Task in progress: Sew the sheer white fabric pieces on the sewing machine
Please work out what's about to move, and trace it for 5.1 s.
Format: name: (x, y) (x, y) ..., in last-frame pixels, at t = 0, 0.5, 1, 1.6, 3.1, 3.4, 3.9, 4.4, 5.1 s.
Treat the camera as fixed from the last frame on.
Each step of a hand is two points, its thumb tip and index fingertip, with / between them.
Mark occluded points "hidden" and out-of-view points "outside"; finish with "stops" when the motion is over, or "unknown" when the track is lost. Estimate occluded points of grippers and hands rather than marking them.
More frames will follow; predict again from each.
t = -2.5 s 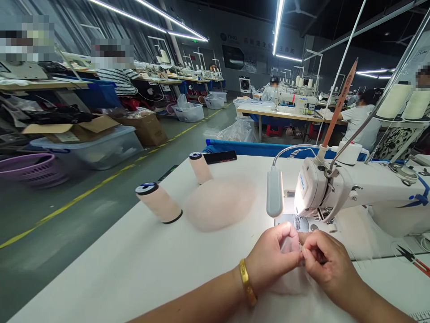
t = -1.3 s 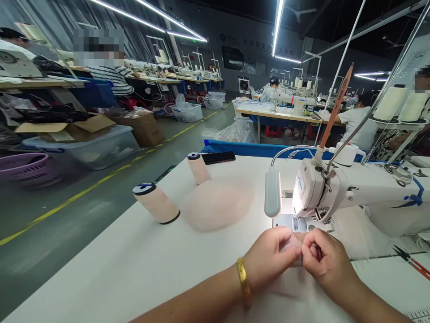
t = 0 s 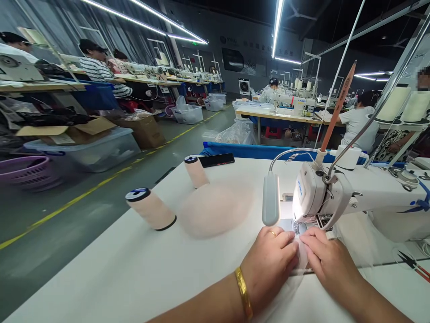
sheer white fabric piece: (298, 269) (298, 266) (298, 253) (299, 257) (294, 242) (294, 240) (294, 234) (300, 246) (299, 247)
left hand: (292, 251)/(296, 256) (292, 249)/(296, 253) (281, 255)/(289, 263) (292, 255)/(298, 265) (292, 250)/(295, 256) (292, 243)/(293, 251) (293, 242)/(290, 251) (287, 238)/(276, 249) (291, 253)/(297, 257)
right hand: (311, 245)/(298, 245) (314, 245)/(300, 242) (307, 251)/(303, 259) (310, 255)/(310, 269) (314, 249)/(300, 254) (314, 247)/(298, 247) (316, 244)/(299, 239) (330, 234)/(321, 236) (316, 254)/(305, 265)

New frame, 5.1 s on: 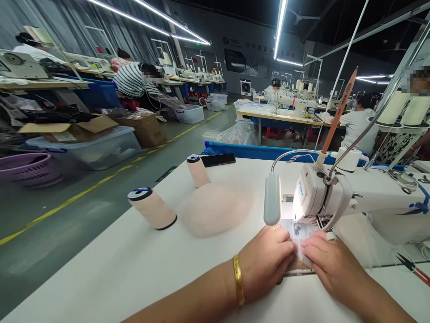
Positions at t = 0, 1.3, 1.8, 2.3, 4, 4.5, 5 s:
sheer white fabric piece: (299, 248) (295, 235) (287, 230) hidden (228, 201) hidden hidden
sheer white fabric piece: hidden hidden hidden hidden hidden (355, 238) (350, 280)
left hand: (291, 253)/(296, 258) (291, 242)/(294, 252) (292, 214)/(290, 214) unknown
right hand: (315, 255)/(304, 266) (318, 250)/(298, 245) (315, 242)/(298, 228) (303, 270)/(283, 261) (321, 272)/(313, 266) (363, 244)/(358, 249) (364, 268)/(361, 277)

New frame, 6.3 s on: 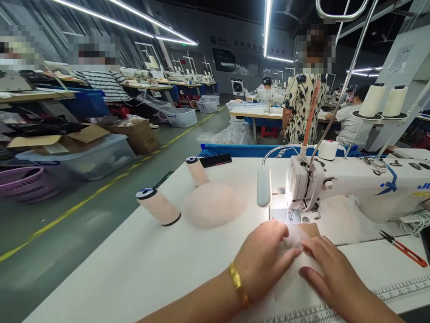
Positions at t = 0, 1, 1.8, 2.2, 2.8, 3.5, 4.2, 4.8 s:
sheer white fabric piece: (293, 265) (301, 273) (291, 263) (297, 257) (294, 262) (292, 265) (293, 266) (294, 259)
left hand: (291, 246)/(283, 245) (290, 248)/(282, 248) (288, 241)/(283, 248) (291, 242)/(282, 250) (292, 242)/(283, 250) (295, 244)/(287, 244) (289, 237)/(285, 244) (288, 235)/(289, 245)
right hand: (307, 266)/(300, 249) (330, 287)/(319, 263) (301, 249)/(297, 242) (298, 245)/(297, 232) (293, 240)/(295, 239) (295, 241)/(299, 249) (295, 233)/(299, 242) (302, 230)/(295, 229)

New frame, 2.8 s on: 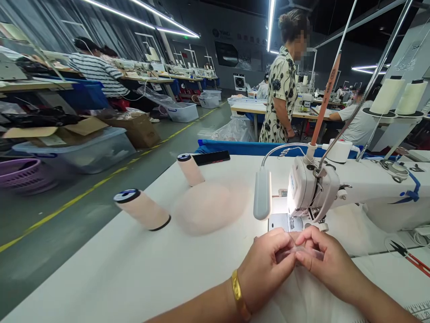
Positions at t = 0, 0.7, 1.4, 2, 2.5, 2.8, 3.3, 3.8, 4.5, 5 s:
sheer white fabric piece: (297, 278) (295, 282) (295, 281) (296, 272) (297, 268) (298, 265) (298, 259) (299, 250) (297, 265) (297, 250)
left hand: (295, 254)/(284, 264) (299, 257)/(289, 257) (290, 246)/(286, 254) (290, 244)/(291, 255) (288, 245)/(291, 250) (288, 246)/(293, 245) (294, 290)/(293, 256) (284, 241)/(292, 240) (294, 258)/(294, 268) (290, 253)/(292, 262)
right hand: (296, 252)/(298, 249) (298, 252)/(303, 262) (298, 242)/(302, 252) (305, 238)/(298, 236) (307, 238)/(294, 235) (309, 234)/(294, 227) (302, 262)/(296, 247) (308, 243)/(300, 250) (306, 263)/(303, 272) (303, 255)/(303, 262)

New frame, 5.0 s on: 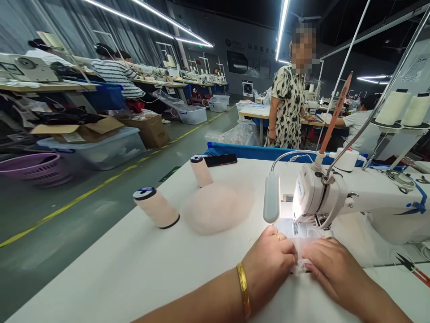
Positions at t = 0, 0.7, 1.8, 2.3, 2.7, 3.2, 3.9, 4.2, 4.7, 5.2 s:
sheer white fabric piece: (301, 257) (300, 235) (298, 242) (296, 244) (297, 241) (295, 235) (295, 254) (300, 258) (298, 252) (298, 251)
left hand: (294, 259)/(296, 268) (291, 235)/(294, 244) (288, 252)/(292, 258) (288, 252)/(294, 257) (289, 246)/(294, 251) (287, 236)/(291, 244) (286, 252)/(285, 259) (292, 259)/(292, 265) (292, 247)/(293, 254) (290, 266)/(295, 277)
right hand: (307, 261)/(306, 269) (310, 236)/(299, 237) (316, 246)/(302, 251) (313, 254)/(297, 254) (313, 249)/(297, 249) (312, 245)/(297, 242) (312, 258)/(300, 262) (316, 254)/(304, 262) (320, 251)/(302, 247) (311, 261)/(298, 265)

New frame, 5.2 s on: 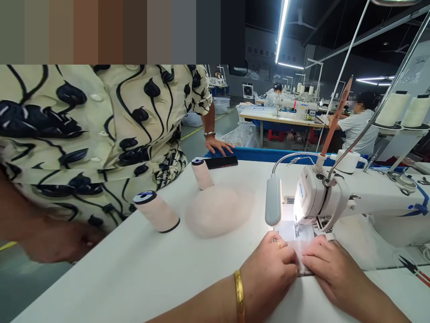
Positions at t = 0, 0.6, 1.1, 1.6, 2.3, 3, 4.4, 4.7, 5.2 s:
sheer white fabric piece: (300, 254) (297, 246) (297, 232) (287, 235) (287, 273) (298, 278) (302, 252) (307, 261) (307, 286)
left hand: (292, 268)/(297, 281) (291, 257)/(296, 262) (293, 239)/(290, 248) (291, 274)/(287, 251) (274, 237)/(275, 243) (292, 249)/(307, 245) (295, 231)/(299, 238) (299, 238)/(305, 245) (297, 267)/(298, 270)
right hand: (314, 264)/(300, 268) (315, 256)/(300, 256) (318, 247)/(299, 233) (307, 260)/(289, 249) (305, 293)/(307, 298) (308, 255)/(309, 267) (310, 240)/(305, 237) (316, 245)/(312, 250) (312, 257)/(316, 263)

